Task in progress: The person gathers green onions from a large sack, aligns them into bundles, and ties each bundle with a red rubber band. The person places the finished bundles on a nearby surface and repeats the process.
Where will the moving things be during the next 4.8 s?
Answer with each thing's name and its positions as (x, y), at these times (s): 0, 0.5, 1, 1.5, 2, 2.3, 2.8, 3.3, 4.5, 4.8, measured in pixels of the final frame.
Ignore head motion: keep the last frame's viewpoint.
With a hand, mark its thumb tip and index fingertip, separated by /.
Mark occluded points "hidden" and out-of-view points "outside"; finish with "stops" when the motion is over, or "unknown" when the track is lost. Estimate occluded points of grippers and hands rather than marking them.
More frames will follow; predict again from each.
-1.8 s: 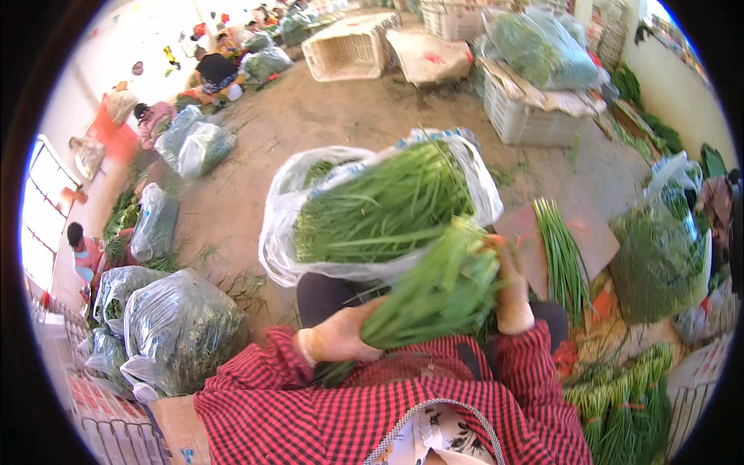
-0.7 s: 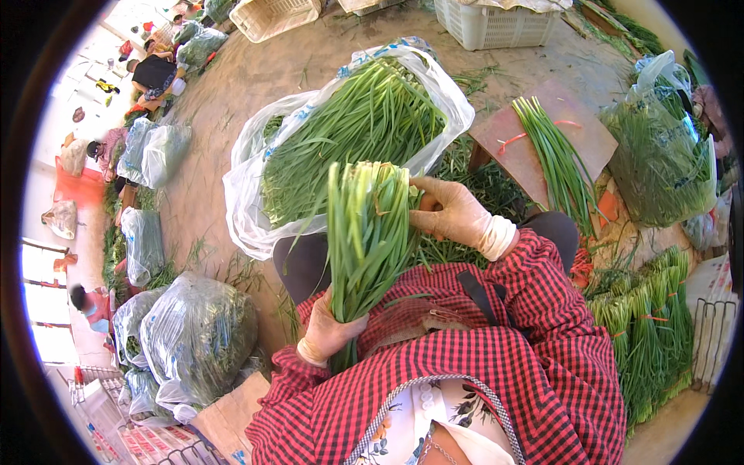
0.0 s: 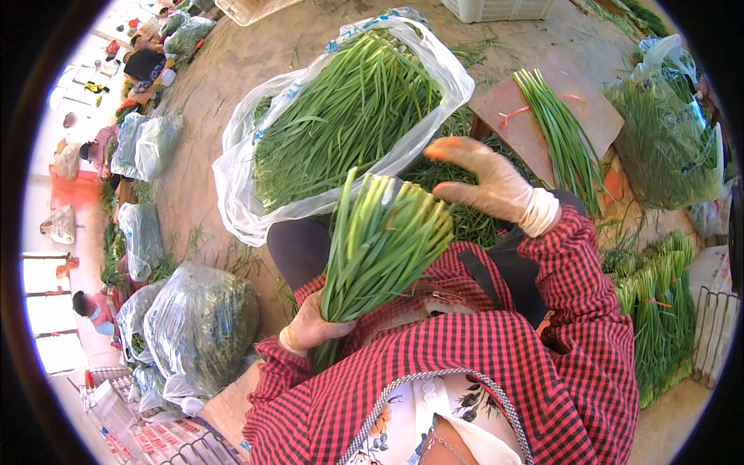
bunch of green onions: (378, 250) (390, 269) (405, 276) (369, 267) (350, 248) (361, 254) (373, 281) (369, 279) (380, 289) (368, 270)
left hand: (354, 325)/(360, 291) (357, 341)/(372, 297) (361, 322)/(376, 280) (323, 291)/(338, 253) (310, 274)/(333, 236) (313, 279)/(331, 245) (317, 283)/(344, 263) (315, 283)/(332, 261) (322, 285)/(341, 265) (321, 287)/(324, 254)
right hand: (440, 195)/(432, 157) (458, 158)/(458, 163) (436, 237)/(421, 230) (502, 173)/(495, 173) (406, 231)/(419, 205) (469, 201)/(471, 197) (432, 256)/(440, 245) (521, 208)/(525, 192) (488, 273)/(488, 264) (473, 223)/(479, 173)

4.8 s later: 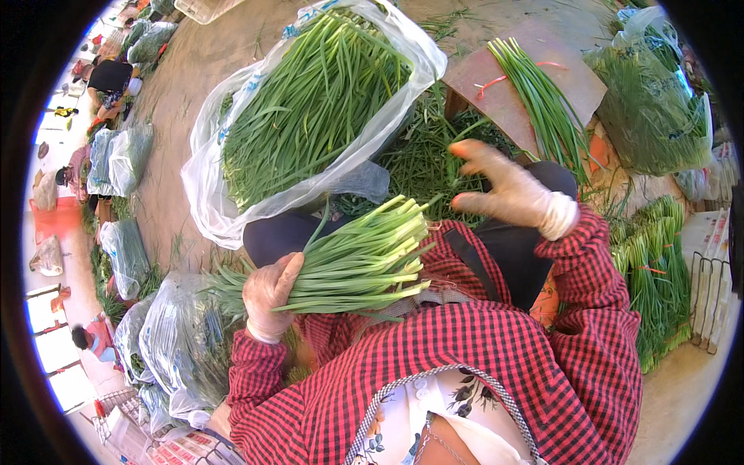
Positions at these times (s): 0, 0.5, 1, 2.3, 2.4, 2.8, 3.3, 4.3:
bunch of green onions: (349, 263) (337, 237) (359, 238) (370, 243) (363, 243) (373, 272) (381, 258) (351, 230)
left hand: (303, 286)/(301, 252) (316, 313)/(312, 272) (340, 317)/(341, 275) (344, 316)/(342, 268) (342, 316)/(342, 274) (352, 332)/(361, 289) (352, 335)/(365, 288) (352, 314)/(355, 278)
right hand: (455, 204)/(458, 149) (487, 126)/(473, 128) (404, 139)/(391, 156) (446, 144)/(440, 149) (460, 125)/(455, 106) (367, 233)/(347, 216) (422, 119)/(410, 124) (456, 127)/(460, 107)

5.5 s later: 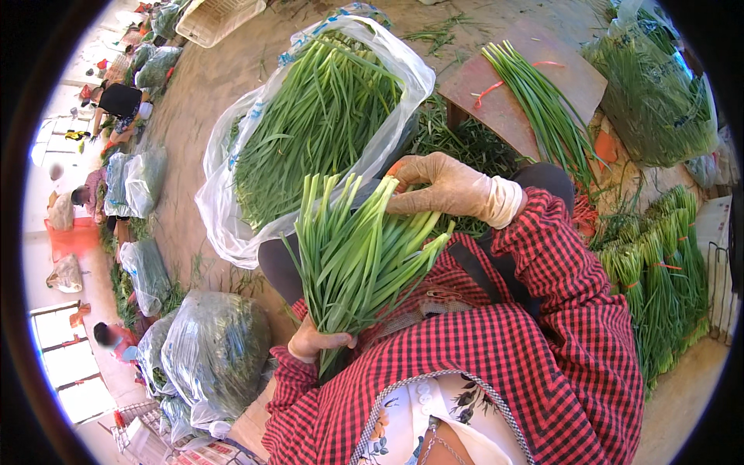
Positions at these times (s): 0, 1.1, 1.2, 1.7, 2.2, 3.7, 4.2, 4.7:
bunch of green onions: (358, 258) (350, 262) (354, 263) (358, 258) (313, 253) (392, 209) (387, 231) (392, 237)
left hand: (347, 341)/(355, 299) (339, 346)/(343, 298) (340, 346)/(345, 299) (340, 345)/(352, 295) (323, 336)/(332, 294) (327, 179)/(341, 138) (327, 186)/(337, 146) (355, 179)/(357, 158)
right hand: (395, 212)/(391, 199) (376, 223)/(364, 218) (380, 227)/(370, 221) (404, 194)/(396, 194) (552, 80)/(545, 80) (384, 197)/(381, 149) (381, 184)/(382, 163) (389, 159)/(387, 149)

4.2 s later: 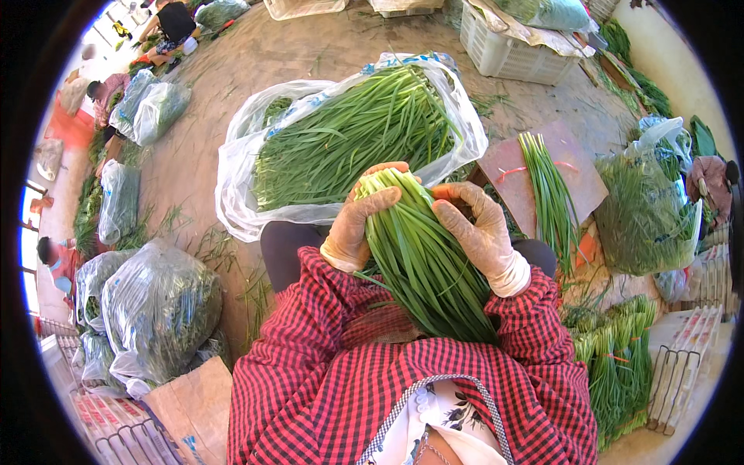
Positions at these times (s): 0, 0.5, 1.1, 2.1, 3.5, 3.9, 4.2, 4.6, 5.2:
bunch of green onions: (421, 250) (426, 255) (428, 261) (424, 264) (425, 168) (422, 223) (419, 224) (412, 224) (417, 203)
left hand: (396, 192)/(405, 164) (417, 197)/(420, 182) (431, 199)/(429, 182) (422, 197)/(433, 186) (435, 128)/(422, 102) (417, 132)/(418, 121) (426, 141)/(423, 129) (446, 174)/(442, 162) (434, 134)/(429, 114)
right hand: (433, 210)/(433, 195) (442, 194)/(441, 185) (441, 198)/(441, 198) (452, 179)/(453, 171) (409, 195)/(452, 126) (429, 193)/(447, 162) (419, 198)/(426, 192) (434, 208)/(441, 212) (401, 244)/(443, 134)

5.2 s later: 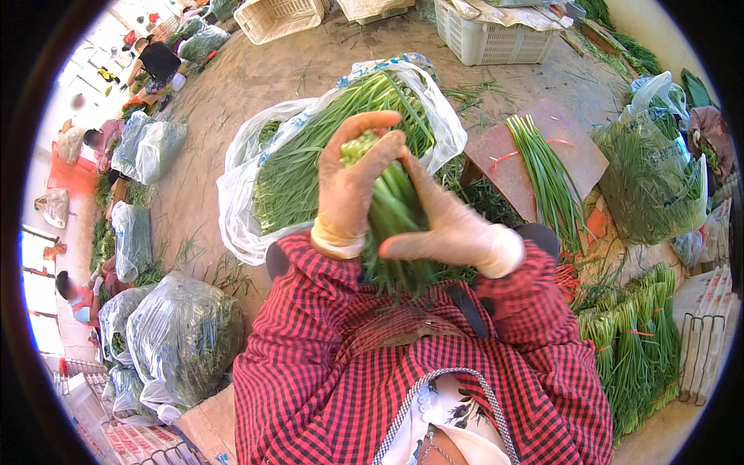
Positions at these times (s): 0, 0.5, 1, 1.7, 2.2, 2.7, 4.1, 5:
bunch of green onions: (393, 209) (483, 205) (575, 208) (543, 161) (539, 158) (518, 162) (540, 167) (540, 167)
bunch of green onions: hidden hidden hidden hidden hidden hidden (334, 118) (362, 150)
left hand: (395, 140)/(391, 120) (526, 143)/(497, 97) (438, 183)/(439, 183) (510, 160)/(501, 156) (518, 142)/(524, 137) (500, 169)/(487, 154) (339, 112)/(326, 93) (325, 125)/(345, 98)
right hand: (384, 251)/(411, 137) (503, 166)/(503, 135) (641, 192)/(630, 177) (538, 145)/(546, 134) (525, 143)/(525, 134) (511, 146)/(528, 128) (393, 78)/(394, 68) (374, 227)/(400, 97)

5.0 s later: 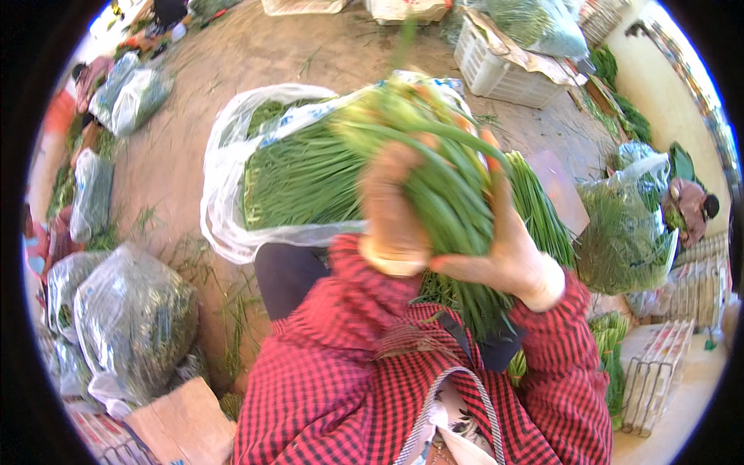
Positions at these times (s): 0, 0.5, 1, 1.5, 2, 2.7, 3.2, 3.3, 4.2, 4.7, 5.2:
bunch of green onions: (442, 186) (499, 291) (455, 296) (470, 258) (404, 267) (370, 274) (373, 290) (381, 292) (388, 301) (369, 273) (363, 268)
left hand: (416, 147)/(433, 121) (472, 268)/(495, 283) (447, 266)/(459, 272) (451, 309)/(461, 303) (370, 336)/(379, 293) (369, 329)/(371, 308) (364, 337)/(371, 320) (371, 337)/(377, 323) (373, 354)/(375, 329) (366, 341)/(359, 302) (360, 328)/(360, 304)
right hand: (431, 267)/(488, 143) (477, 297)/(491, 266) (444, 292)/(456, 276) (498, 274)/(469, 261) (488, 209)/(475, 211) (432, 280)/(427, 264) (479, 249)/(478, 238) (452, 284)/(450, 251) (493, 224)/(480, 219) (426, 273)/(427, 252) (451, 264)/(459, 232)

